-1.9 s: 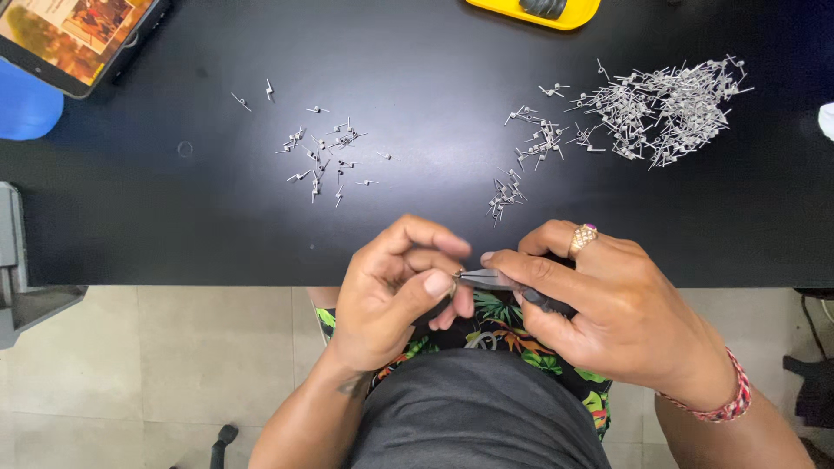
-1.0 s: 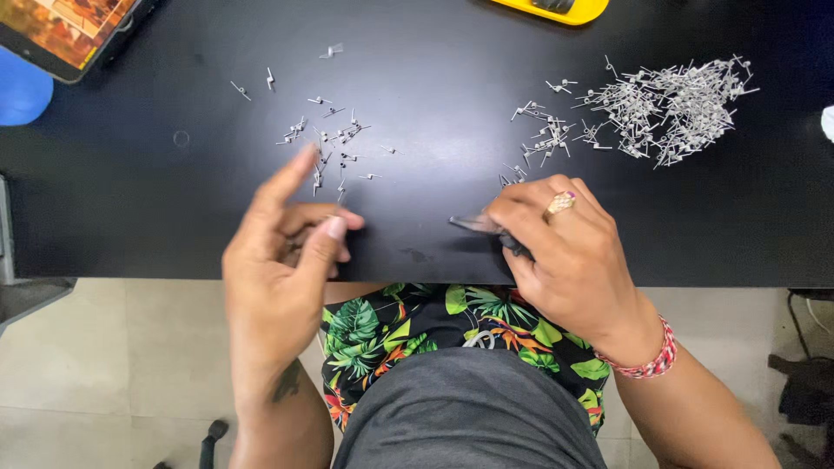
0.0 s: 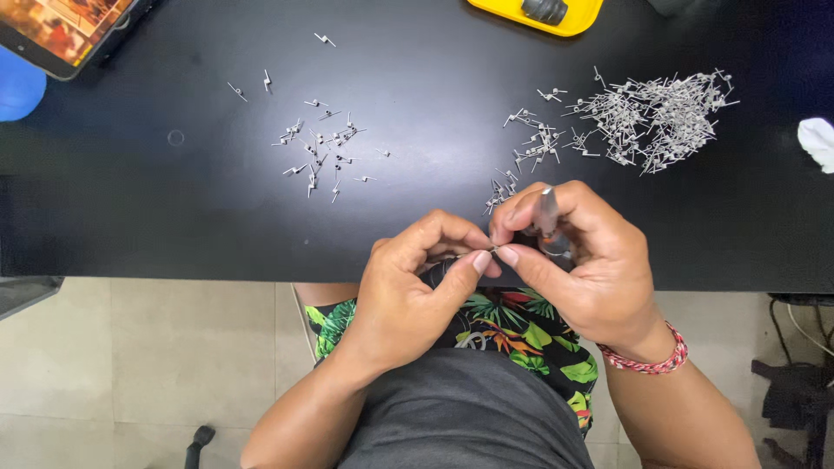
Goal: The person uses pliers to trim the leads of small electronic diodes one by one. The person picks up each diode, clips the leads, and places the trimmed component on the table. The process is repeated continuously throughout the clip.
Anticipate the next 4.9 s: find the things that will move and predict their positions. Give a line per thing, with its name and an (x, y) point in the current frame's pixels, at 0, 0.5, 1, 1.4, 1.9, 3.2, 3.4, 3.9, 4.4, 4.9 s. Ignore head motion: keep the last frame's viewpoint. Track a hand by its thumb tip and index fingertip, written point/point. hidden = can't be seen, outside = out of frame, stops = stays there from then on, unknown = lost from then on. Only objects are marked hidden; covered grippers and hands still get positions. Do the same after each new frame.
black-handled pliers: (549, 224) (517, 250) (510, 255) (510, 257) (512, 261) (518, 275) (517, 283) (548, 251) (509, 229) (542, 191)
black hand-held chuck tool: (437, 270) (423, 279) (427, 281) (412, 258) (414, 270) (417, 289) (431, 312) (403, 280) (281, 236) (394, 267)
small silver diode: (494, 249) (450, 227) (456, 233) (450, 228) (453, 233) (459, 251) (458, 262) (423, 233) hidden hidden
left hand: (485, 255)/(487, 252) (439, 233)/(445, 230) (444, 239)/(450, 237) (454, 245)/(453, 220) (446, 246)/(442, 235) (454, 267)/(450, 260) (455, 281)/(437, 281) (409, 245)/(416, 237) (315, 209)/(288, 145) (433, 249)/(448, 222)
right hand: (504, 246)/(532, 239) (518, 250)/(492, 223) (511, 255)/(480, 228) (513, 266)/(490, 237) (515, 272)/(484, 241) (518, 275)/(489, 254) (514, 286)/(484, 261) (540, 254)/(524, 232) (525, 229)/(503, 219) (555, 204)/(540, 178)

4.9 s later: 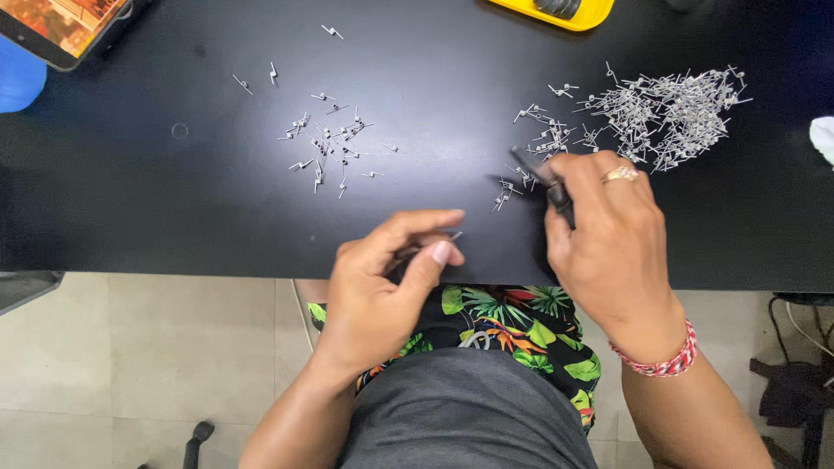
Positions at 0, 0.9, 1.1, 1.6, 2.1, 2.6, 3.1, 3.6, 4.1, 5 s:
black-handled pliers: (551, 188) (580, 218) (579, 216) (539, 248) (534, 251) (528, 261) (532, 271) (536, 277) (544, 269) (634, 209)
black hand-held chuck tool: (403, 263) (461, 270) (453, 264) (445, 274) (443, 283) (427, 256) (421, 268) (437, 288) (429, 284) (308, 249)
small silver diode: hidden (524, 246) (509, 240) (473, 225) (473, 226) (463, 229) (468, 241) (477, 254) (465, 250) hidden
left hand: (442, 246)/(457, 218) (512, 255)/(513, 249) (500, 245)/(507, 237) (464, 232)/(472, 227) (474, 246)/(492, 217) (475, 244)/(454, 223) (468, 257)/(457, 234) (470, 269)/(458, 267) (461, 260)/(459, 251) (350, 233)/(326, 218)
right hand: (565, 201)/(550, 174) (534, 241)/(552, 222) (538, 242)/(548, 219) (537, 244)/(516, 220) (531, 250)/(509, 229) (534, 272)/(507, 239) (536, 279)/(505, 250) (536, 278)/(509, 257) (545, 271)/(522, 236) (623, 208)/(624, 195)

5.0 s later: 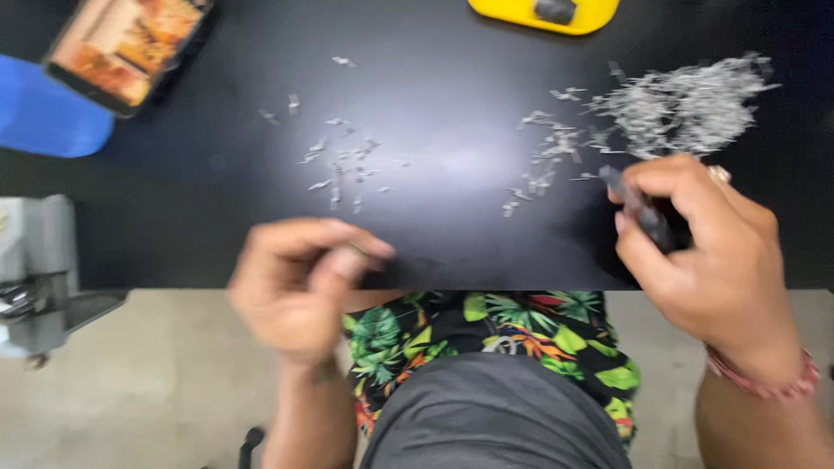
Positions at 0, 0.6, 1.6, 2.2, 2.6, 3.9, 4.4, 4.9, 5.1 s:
black-handled pliers: (641, 211) (603, 205) (574, 261) (529, 263) (533, 263) (540, 286) (530, 288) (554, 315) (583, 262)
black hand-held chuck tool: (319, 264) (417, 268) (472, 289) (444, 287) (429, 265) (449, 304) (427, 295) (404, 344) (333, 288)
small silver diode: hidden hidden (517, 262) (471, 239) (468, 234) (473, 263) (474, 276) (437, 355) (416, 294)
left hand: (357, 248)/(335, 236) (447, 260)/(457, 227) (504, 275)/(500, 256) (455, 249)/(458, 244) (466, 250)/(470, 227) (462, 270)/(468, 267) (463, 281)/(463, 277) (424, 346)/(410, 323) (353, 278)/(332, 257)
right hand: (631, 210)/(629, 198) (575, 210)/(579, 193) (523, 267)/(542, 249) (531, 261)/(506, 236) (529, 272)/(515, 242) (540, 292)/(510, 263) (531, 288)/(505, 259) (550, 305)/(527, 282) (574, 260)/(561, 245)

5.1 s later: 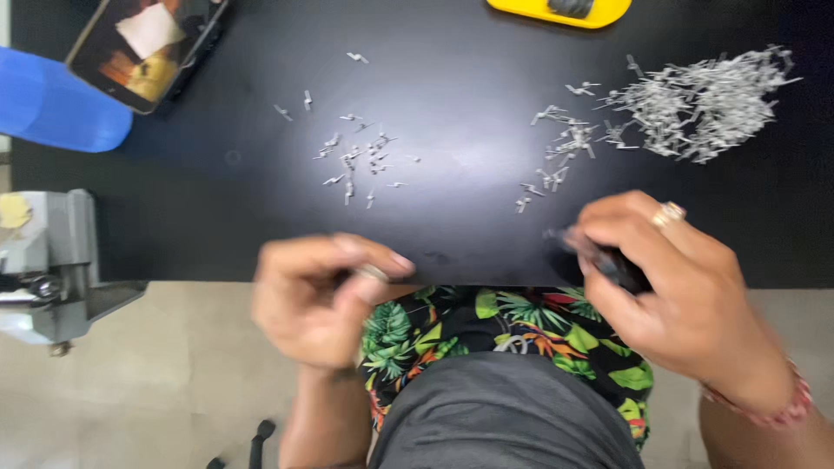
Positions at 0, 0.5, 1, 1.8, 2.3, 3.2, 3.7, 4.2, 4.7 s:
black-handled pliers: (599, 257) (530, 207) (584, 225) (544, 255) (533, 268) (551, 269) (534, 283) (561, 295) (523, 223)
black hand-held chuck tool: (349, 280) (353, 254) (454, 276) (451, 286) (438, 278) (451, 289) (429, 289) (399, 329) (331, 250)
small silver diode: (431, 288) (401, 203) stops
small silver diode: hidden hidden (524, 243) (484, 232) (482, 246) (472, 249) (477, 275) (442, 328) (339, 213)
left hand: (369, 271)/(348, 250) (386, 224)/(383, 210) (499, 261)/(502, 242) (466, 242)/(473, 236) (462, 240)/(468, 251) (463, 258)/(467, 249) (466, 277)/(466, 272) (424, 326)/(417, 314) (308, 214)/(316, 201)
right hand: (591, 255)/(577, 240) (536, 203)/(526, 199) (531, 239)/(556, 222) (542, 254)/(517, 229) (538, 273)/(504, 251) (550, 270)/(521, 244) (533, 281)/(507, 252) (553, 291)/(540, 267) (538, 216)/(513, 214)

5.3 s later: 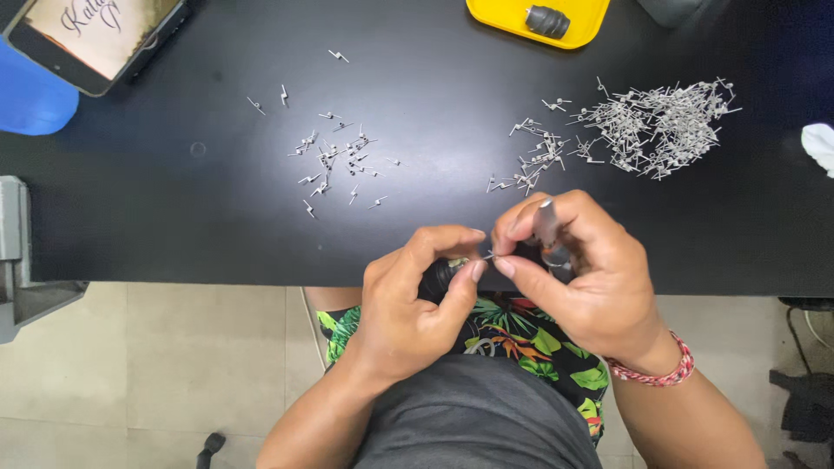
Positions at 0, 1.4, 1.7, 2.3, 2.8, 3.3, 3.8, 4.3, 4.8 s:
black-handled pliers: (550, 238) (497, 245) (497, 262) (501, 261) (499, 278) (505, 286) (521, 286) (506, 306) (504, 185)
black hand-held chuck tool: (438, 280) (420, 278) (417, 282) (419, 285) (410, 287) (419, 301) (401, 289) (395, 300) (295, 232)
small silver diode: (490, 255) (437, 227) (441, 234) (445, 238) (445, 253) (449, 266) (442, 282) (447, 300) hidden
left hand: (474, 267)/(471, 240) (429, 235)/(432, 233) (431, 240)/(434, 240) (433, 246)/(437, 243) (432, 246)/(437, 259) (443, 281)/(433, 279) (442, 287)/(440, 274) (441, 298)/(438, 295) (302, 188)/(304, 191)
right hand: (501, 258)/(536, 250) (499, 239)/(481, 213) (486, 269)/(470, 239) (497, 269)/(476, 238) (501, 282)/(470, 260) (506, 288)/(477, 266) (515, 286)/(496, 255) (510, 300)/(482, 275) (512, 186)/(505, 180)

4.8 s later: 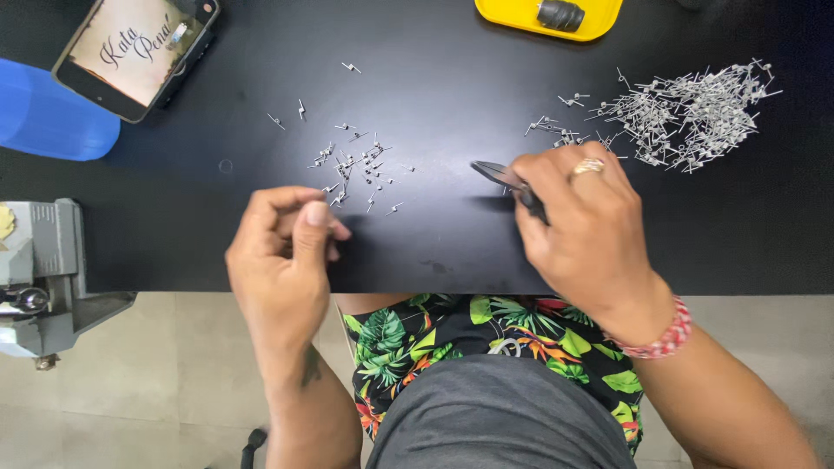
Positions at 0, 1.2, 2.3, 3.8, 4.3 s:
black-handled pliers: (519, 188) (530, 248) (521, 262) (516, 284) (521, 285)
black hand-held chuck tool: (313, 244) (427, 287) (417, 269) (430, 300) (435, 313)
small silver diode: hidden (449, 233) (454, 238) (457, 268) (460, 271)
left hand: (317, 202)/(320, 203) (438, 242)/(448, 236) (458, 253)/(456, 231) (444, 259)/(450, 271) (457, 288)/(439, 287)
right hand: (527, 188)/(519, 183) (530, 252)/(500, 227) (525, 269)/(493, 245) (521, 282)/(495, 270) (519, 287)/(496, 273)

